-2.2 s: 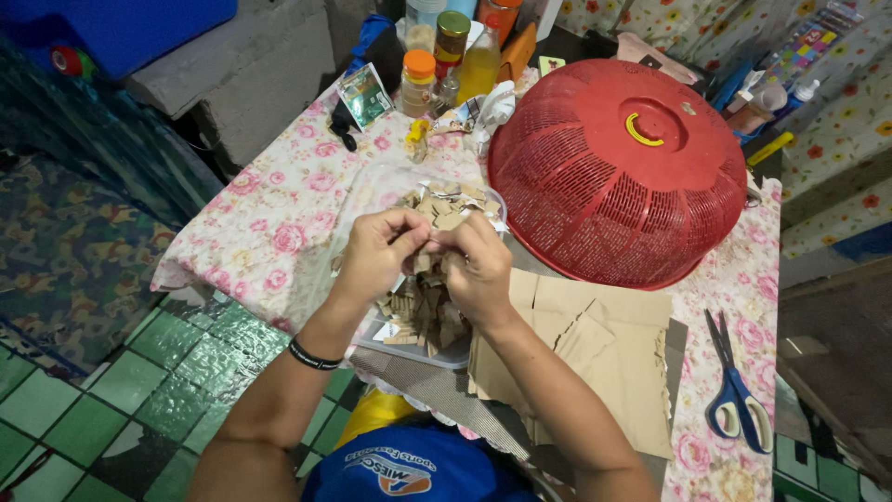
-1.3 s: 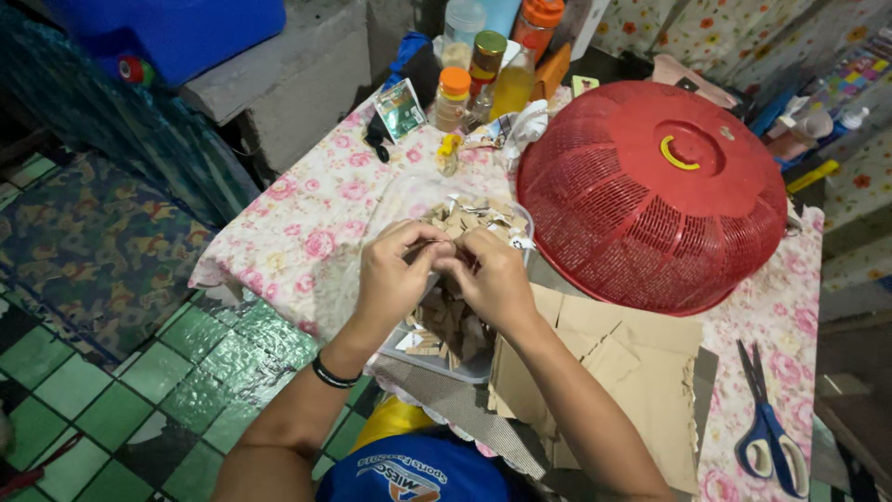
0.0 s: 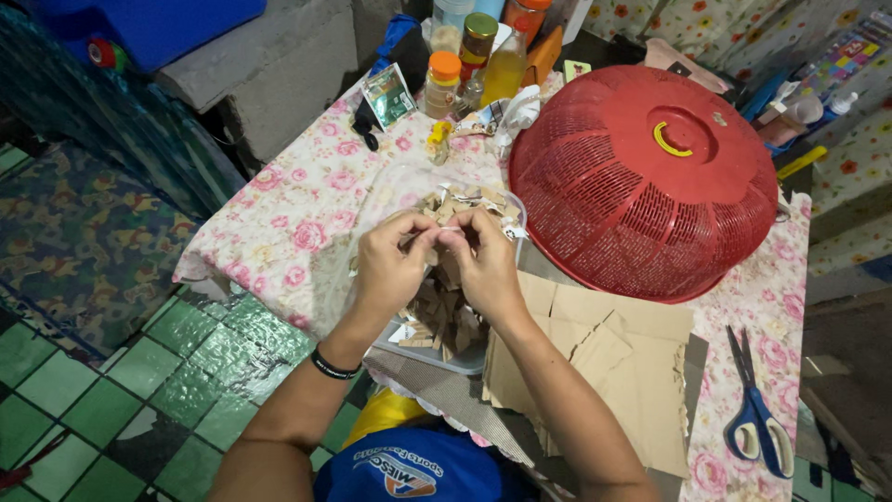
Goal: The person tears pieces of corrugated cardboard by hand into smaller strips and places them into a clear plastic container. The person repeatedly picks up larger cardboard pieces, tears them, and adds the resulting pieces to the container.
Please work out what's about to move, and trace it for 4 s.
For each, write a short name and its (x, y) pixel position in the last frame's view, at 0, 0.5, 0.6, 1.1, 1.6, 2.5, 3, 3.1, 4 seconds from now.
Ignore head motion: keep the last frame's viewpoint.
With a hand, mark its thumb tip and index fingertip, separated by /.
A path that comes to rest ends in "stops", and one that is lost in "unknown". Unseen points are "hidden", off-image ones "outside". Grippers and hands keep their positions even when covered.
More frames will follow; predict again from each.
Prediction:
cardboard strip: (601, 351) (601, 351) (601, 351) (601, 351) (601, 351) (584, 362) (579, 365) (586, 362) (489, 254)
small cardboard piece: (447, 231) (417, 240) (411, 230) (437, 244) hidden hidden hidden hidden hidden
left hand: (430, 232)/(432, 231) (418, 221)/(422, 213) (399, 207)/(405, 213) (429, 237)/(427, 236) (389, 211)/(393, 217) (402, 245)/(401, 233) (418, 251)/(419, 239) (419, 253)/(422, 242) (477, 249)/(476, 245)
right hand: (448, 235)/(453, 233) (464, 262)/(470, 267) (455, 254)/(463, 252) (437, 248)/(441, 241) (425, 286)/(419, 271) (511, 296)/(527, 260) (550, 369)/(579, 307) (564, 378)/(596, 310) (496, 261)/(502, 239)

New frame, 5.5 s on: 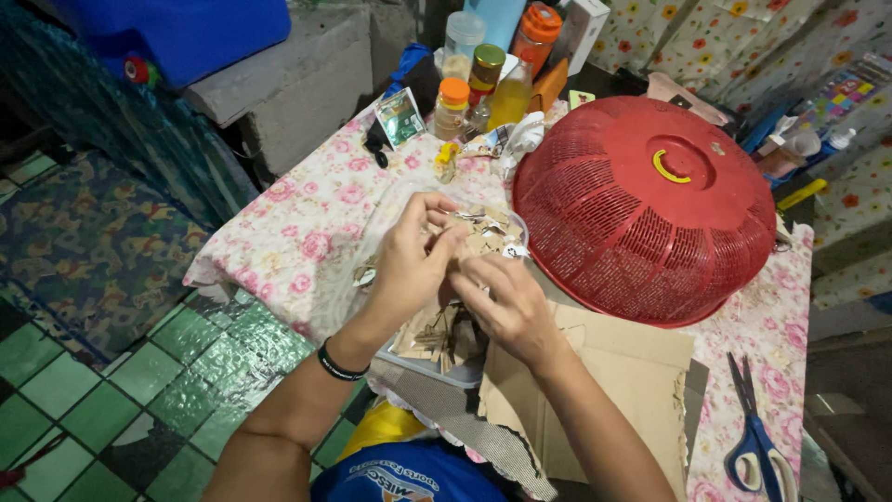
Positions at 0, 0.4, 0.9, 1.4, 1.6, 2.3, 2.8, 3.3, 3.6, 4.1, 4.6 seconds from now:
cardboard strip: (449, 279) (437, 293) (446, 276) (438, 267) (434, 261) (417, 258) (448, 258) (458, 260) (411, 237) (442, 253) (454, 273)
left hand: (459, 232)/(449, 212) (450, 289)/(451, 227) (446, 296)/(452, 240) (451, 295)/(446, 227) (445, 289)/(435, 224) (420, 277)/(416, 266) (441, 261)/(440, 256) (453, 246)/(456, 252) (402, 219)/(406, 214) (446, 263)/(447, 235) (462, 293)/(458, 246)
right hand: (467, 288)/(459, 270) (470, 294)/(462, 271) (467, 299)/(467, 282) (463, 256)/(462, 260) (459, 238)/(458, 245) (481, 234)/(477, 225) (460, 266)/(456, 252) (472, 266)/(469, 262) (515, 241)/(523, 229) (457, 271)/(457, 235) (470, 276)/(466, 272)

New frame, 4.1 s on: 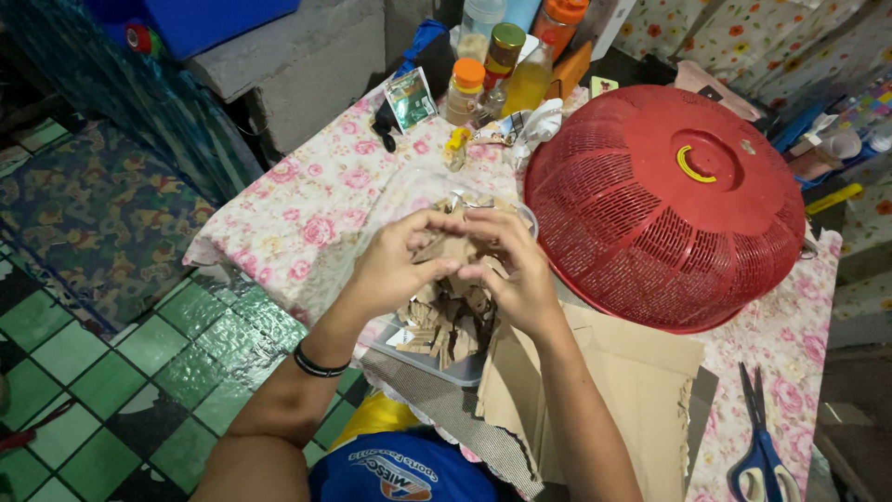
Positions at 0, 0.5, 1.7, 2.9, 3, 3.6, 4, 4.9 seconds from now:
cardboard strip: (449, 251) (460, 274) (462, 261) (459, 259) (460, 253) (455, 274) (464, 274) (465, 285)
left hand: (455, 259)/(457, 230) (469, 291)/(468, 241) (453, 262)/(458, 253) (451, 259)/(465, 241) (453, 257)/(459, 239) (456, 280)/(439, 248) (457, 286)/(445, 247) (457, 278)/(457, 290)
right hand: (465, 268)/(467, 230) (479, 273)/(475, 270) (458, 278)/(466, 239) (498, 256)/(486, 216) (468, 269)/(467, 229) (462, 275)/(466, 273) (474, 256)/(469, 256) (477, 292)/(464, 281)

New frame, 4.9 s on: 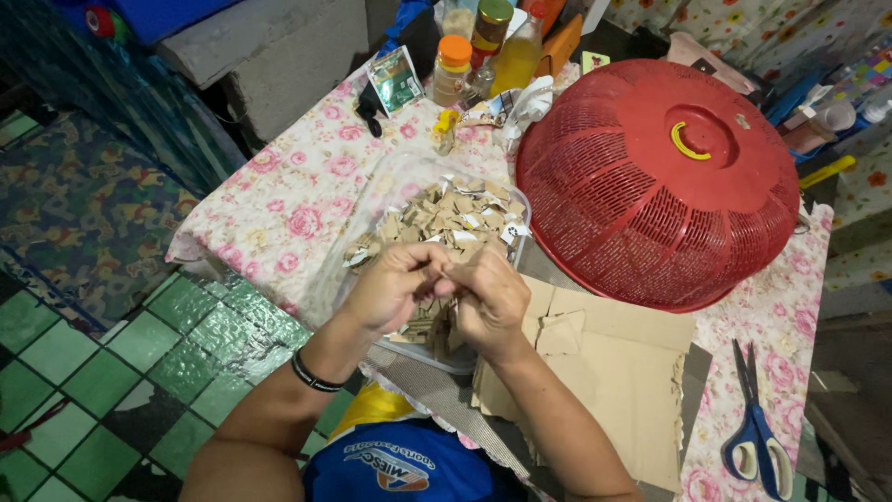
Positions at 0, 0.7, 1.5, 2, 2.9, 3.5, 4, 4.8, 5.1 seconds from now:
small cardboard scrap: (560, 333) (574, 334) (584, 335) (474, 239) (436, 251) (418, 213) (460, 238) (448, 235) (445, 234)
left hand: (444, 267)/(445, 280) (439, 273)/(435, 224) (413, 279)/(459, 237) (463, 256)/(463, 230) (435, 222)/(434, 227) (401, 194)/(409, 195) (449, 232)/(449, 229) (403, 186)/(414, 186) (428, 223)/(440, 210)
right hand: (465, 282)/(452, 271) (494, 266)/(500, 209) (575, 339)/(585, 323) (478, 242)/(485, 233) (440, 271)/(441, 267) (480, 267)/(477, 263) (460, 246)/(464, 238) (472, 274)/(463, 262) (486, 271)/(470, 250)

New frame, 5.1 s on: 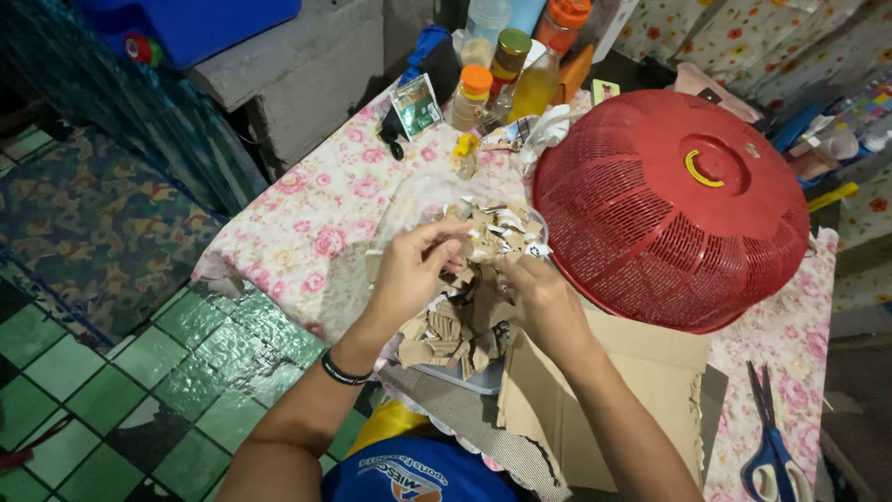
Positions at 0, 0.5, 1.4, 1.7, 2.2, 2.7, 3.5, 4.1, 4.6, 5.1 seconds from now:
small cardboard scrap: (471, 254) (473, 259) (485, 273) (490, 275) hidden hidden hidden hidden hidden hidden
left hand: (456, 243)/(468, 231) (461, 250)/(461, 245) (482, 287)/(478, 288) (486, 288)/(479, 285) (473, 307)/(473, 290) (453, 278)/(459, 269) (513, 284)/(511, 281) (456, 222)/(464, 215) (496, 259)/(491, 252) (480, 242)/(476, 251)
right hand: (511, 291)/(496, 270) (479, 287)/(501, 265) (489, 288)/(491, 276) (493, 275)/(501, 279) (568, 213)/(571, 217) (503, 291)/(513, 270) (530, 291)/(534, 292) (526, 300)/(520, 288) (491, 272)/(499, 263) (478, 281)/(492, 287)

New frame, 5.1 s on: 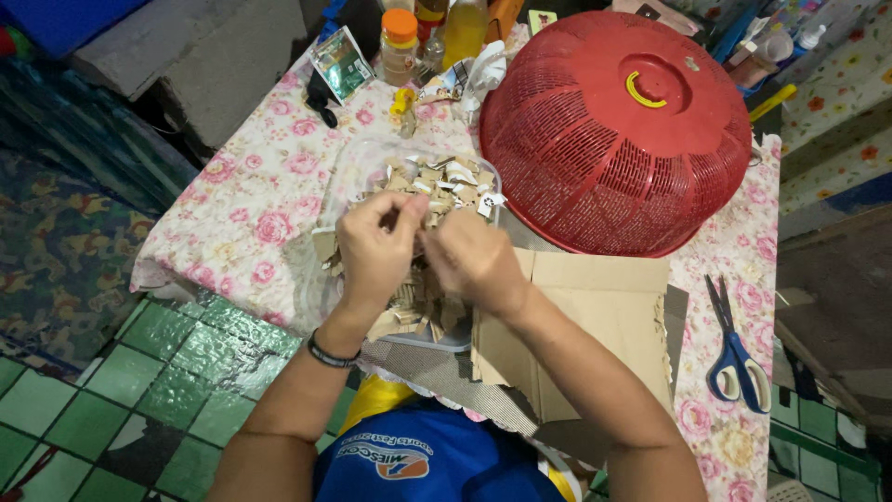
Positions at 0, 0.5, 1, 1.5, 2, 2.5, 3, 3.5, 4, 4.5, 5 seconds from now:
large cardboard sheet: (590, 332) (590, 332) (573, 331) (595, 319) (624, 317) (747, 261) (847, 279) (791, 327) (712, 372) (652, 381) (652, 381)
torn cardboard panel with white back: hidden hidden hidden hidden hidden (641, 297) (672, 370) (646, 428) (478, 277) (516, 262) (515, 267)
left hand: (419, 197)/(418, 208) (423, 227)/(418, 208) (445, 259)/(451, 240) (532, 248)/(525, 196) (576, 249)/(564, 240) (632, 344)/(626, 327) (661, 481)/(649, 451) outside/(575, 498) (340, 213)/(335, 214) (507, 193)/(471, 187) (523, 153)/(482, 154)
right hand: (424, 239)/(438, 244) (456, 227)/(459, 216) (515, 257)/(519, 248) (539, 226)/(540, 210) (613, 193)/(608, 199) (626, 153)/(656, 185) (759, 103)/(771, 139) outside/(880, 167) (735, 247)/(732, 266) (555, 243)/(571, 216) (575, 245)/(579, 242)

